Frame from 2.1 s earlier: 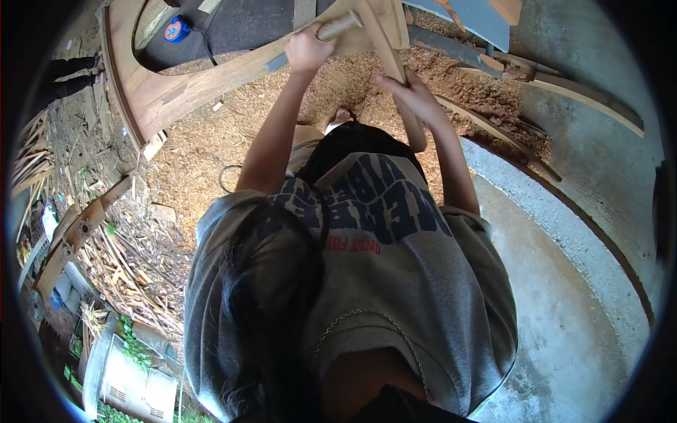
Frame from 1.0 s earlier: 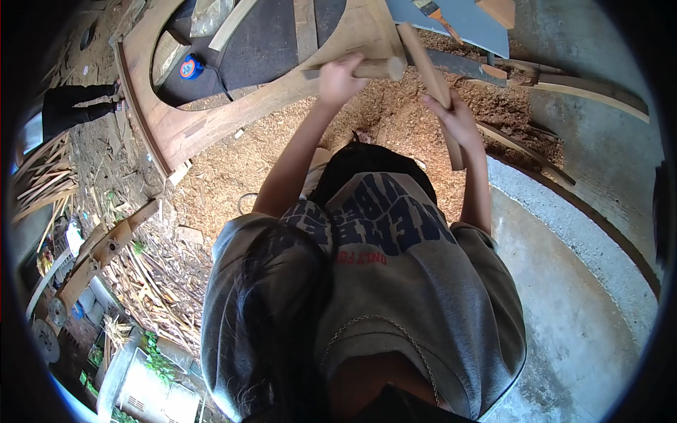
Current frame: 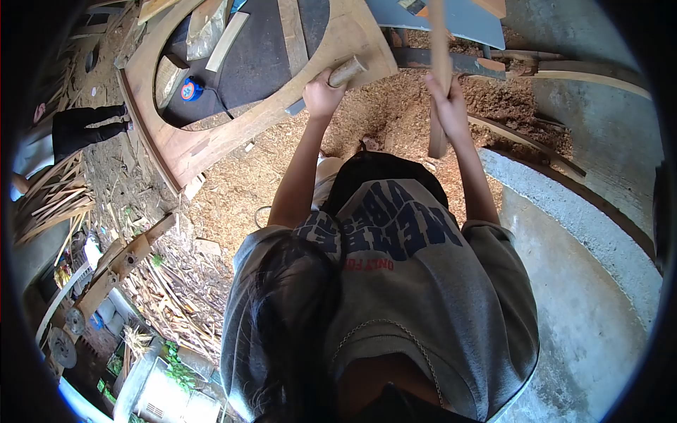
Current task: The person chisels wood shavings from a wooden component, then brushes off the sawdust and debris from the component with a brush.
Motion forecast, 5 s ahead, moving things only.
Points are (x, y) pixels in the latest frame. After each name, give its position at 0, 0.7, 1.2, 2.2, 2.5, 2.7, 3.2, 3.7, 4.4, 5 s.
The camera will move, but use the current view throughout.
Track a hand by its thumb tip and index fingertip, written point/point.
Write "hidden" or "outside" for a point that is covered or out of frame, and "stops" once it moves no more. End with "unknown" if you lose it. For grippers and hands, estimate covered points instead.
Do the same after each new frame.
chisel with wooden handle: (326, 86) (284, 108) (258, 125) (320, 54) (311, 49) (304, 51) (297, 71) (291, 74) (270, 92) (240, 102)
wooden striking stick: (441, 74) (381, 75) (402, 86) (416, 38) (397, 32) (372, 45) (377, 37) (354, 69) (344, 70) (326, 86)
left hand: (344, 79)/(336, 72) (299, 98)/(290, 95) (266, 113)/(259, 108) (344, 50)/(334, 38) (333, 47)/(326, 40) (322, 48)/(317, 43) (315, 69)/(309, 58) (314, 70)/(308, 59) (290, 87)/(285, 78) (256, 94)/(249, 86)
right hand: (426, 77)/(428, 81) (363, 84)/(377, 78) (389, 94)/(403, 88) (393, 37)/(407, 43) (368, 36)/(391, 36) (352, 45)/(374, 43) (352, 39)/(373, 39) (337, 71)/(356, 65) (322, 74)/(344, 70) (309, 102)/(329, 89)

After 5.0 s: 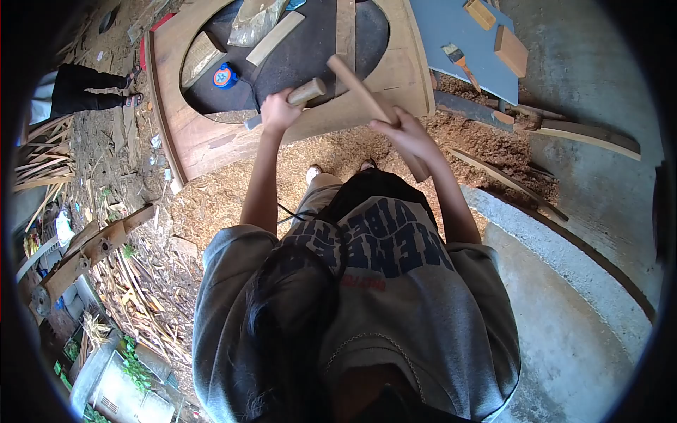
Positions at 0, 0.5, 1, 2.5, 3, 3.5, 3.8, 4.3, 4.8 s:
chisel with wooden handle: (285, 105) (384, 118) (354, 110) (321, 102) (306, 95) (301, 97) (297, 101) (284, 109) (283, 112)
wooden striking stick: (386, 115) (483, 129) (454, 128) (423, 113) (378, 103) (387, 68) (399, 70) (366, 96) (350, 98)
left hand: (304, 102)/(297, 91) (399, 126)/(405, 109) (375, 115)/(370, 96) (340, 98)/(333, 89) (320, 82)/(313, 82) (311, 84)/(304, 87) (309, 87)/(301, 88) (293, 93)/(285, 96) (291, 97)/(282, 97)
right hand: (372, 126)/(383, 117) (470, 127)/(472, 128) (445, 125)/(443, 131) (409, 111)/(415, 111) (361, 100)/(389, 86) (367, 66)/(381, 66) (366, 70)/(382, 76) (342, 115)/(359, 98) (330, 110)/(345, 95)

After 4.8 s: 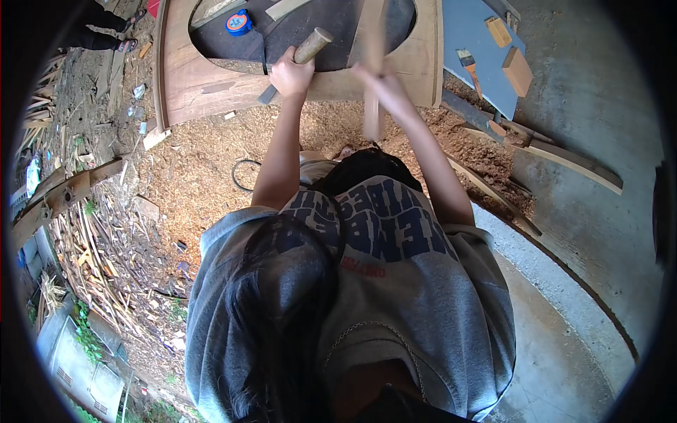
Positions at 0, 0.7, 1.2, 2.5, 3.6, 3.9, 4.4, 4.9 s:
chisel with wooden handle: (295, 67) (356, 53) (348, 50) (328, 57) (315, 86) (389, 95) (375, 93) (356, 92)
wooden striking stick: (373, 66) (460, 77) (412, 71) (398, 68) (437, 87) (484, 116) (438, 127) (474, 126)
left hand: (309, 53)/(299, 51) (375, 45)/(368, 38) (367, 41)/(358, 39) (345, 47)/(334, 46) (331, 82)/(326, 66) (399, 105)/(407, 87) (392, 103)/(396, 88) (377, 98)/(375, 85)
right hand: (354, 70)/(365, 64) (451, 70)/(453, 75) (408, 62)/(428, 63) (401, 52)/(409, 55) (429, 84)/(434, 85) (481, 109)/(480, 109) (438, 132)/(439, 128) (462, 124)/(462, 124)

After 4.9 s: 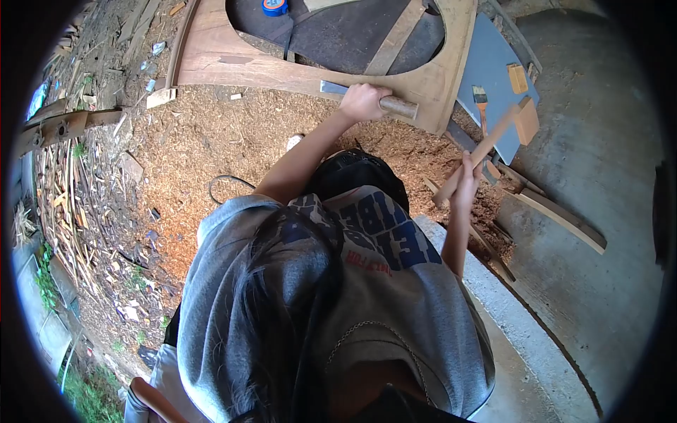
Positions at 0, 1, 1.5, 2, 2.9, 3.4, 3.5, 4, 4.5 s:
chisel with wooden handle: (368, 99) (317, 90) (295, 84) (323, 79) (432, 134) (404, 118) (404, 118) (375, 106) (354, 96)
wooden striking stick: (475, 158) (427, 152) (362, 129) (414, 151) (453, 194) (478, 190) (473, 189) (429, 167) (449, 160)
left hand: (387, 110)/(388, 97) (339, 99)/(339, 87) (318, 88)/(319, 75) (341, 88)/(348, 66) (436, 146)/(453, 138) (412, 130)/(424, 117) (411, 132)/(424, 119) (386, 118)/(400, 105) (367, 106)/(377, 93)
right hand: (464, 153)/(463, 154) (394, 158)/(409, 151) (358, 146)/(376, 138) (394, 159)/(409, 159) (447, 194)/(445, 195) (471, 183)/(468, 186) (463, 181)/(457, 184) (420, 172)/(428, 165) (433, 154)/(433, 154)

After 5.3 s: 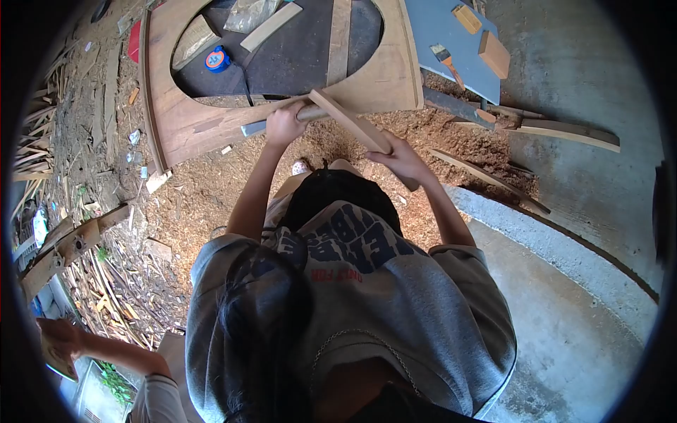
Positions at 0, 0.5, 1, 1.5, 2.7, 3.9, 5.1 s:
chisel with wooden handle: (288, 119) (263, 120) (237, 126) (216, 130) (291, 67) stops
wooden striking stick: (368, 136) (388, 105) (339, 123) (356, 129) (339, 34) stops
paintbrush with orange handle: (447, 62) (447, 62) (447, 62) (447, 62) (447, 62) (465, 66) (417, 78)
left hand: (306, 116)/(305, 102) (281, 115)/(277, 105) (254, 114)/(247, 111) (228, 117)/(223, 113) (296, 86)/(298, 72) (307, 92)/(313, 87) (302, 106)/(306, 100)
right hand: (370, 152)/(374, 136) (369, 122)/(379, 109) (336, 141)/(345, 121) (351, 147)/(360, 130) (333, 42)/(352, 40) (480, 75)/(479, 75) (421, 92)/(414, 82)

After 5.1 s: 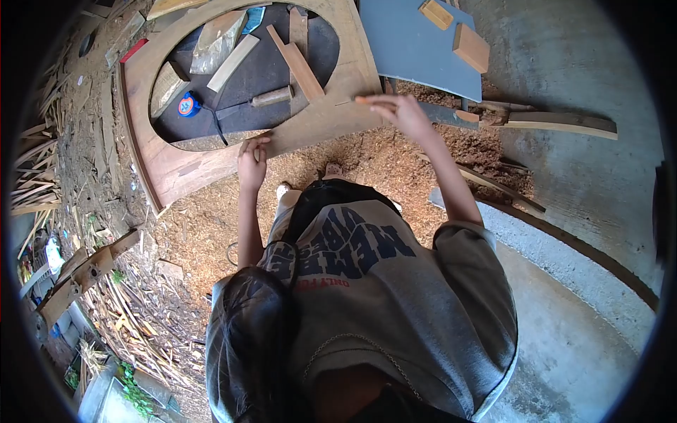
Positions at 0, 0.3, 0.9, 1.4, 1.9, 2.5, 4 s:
paintbrush with orange handle: (367, 100) (351, 88) (346, 90) (366, 116) (364, 143) (359, 138) (332, 94)
left hand: (262, 146)/(266, 139) (264, 164)/(246, 140) (253, 166)/(243, 138) (254, 166)/(244, 139) (253, 166)/(244, 140) (308, 109)/(291, 87) (263, 155)/(246, 133)
right hand: (371, 115)/(364, 106) (358, 100)/(351, 90) (346, 105)/(350, 94) (371, 123)/(367, 111) (363, 145)/(363, 135) (366, 145)/(357, 134) (336, 105)/(328, 95)

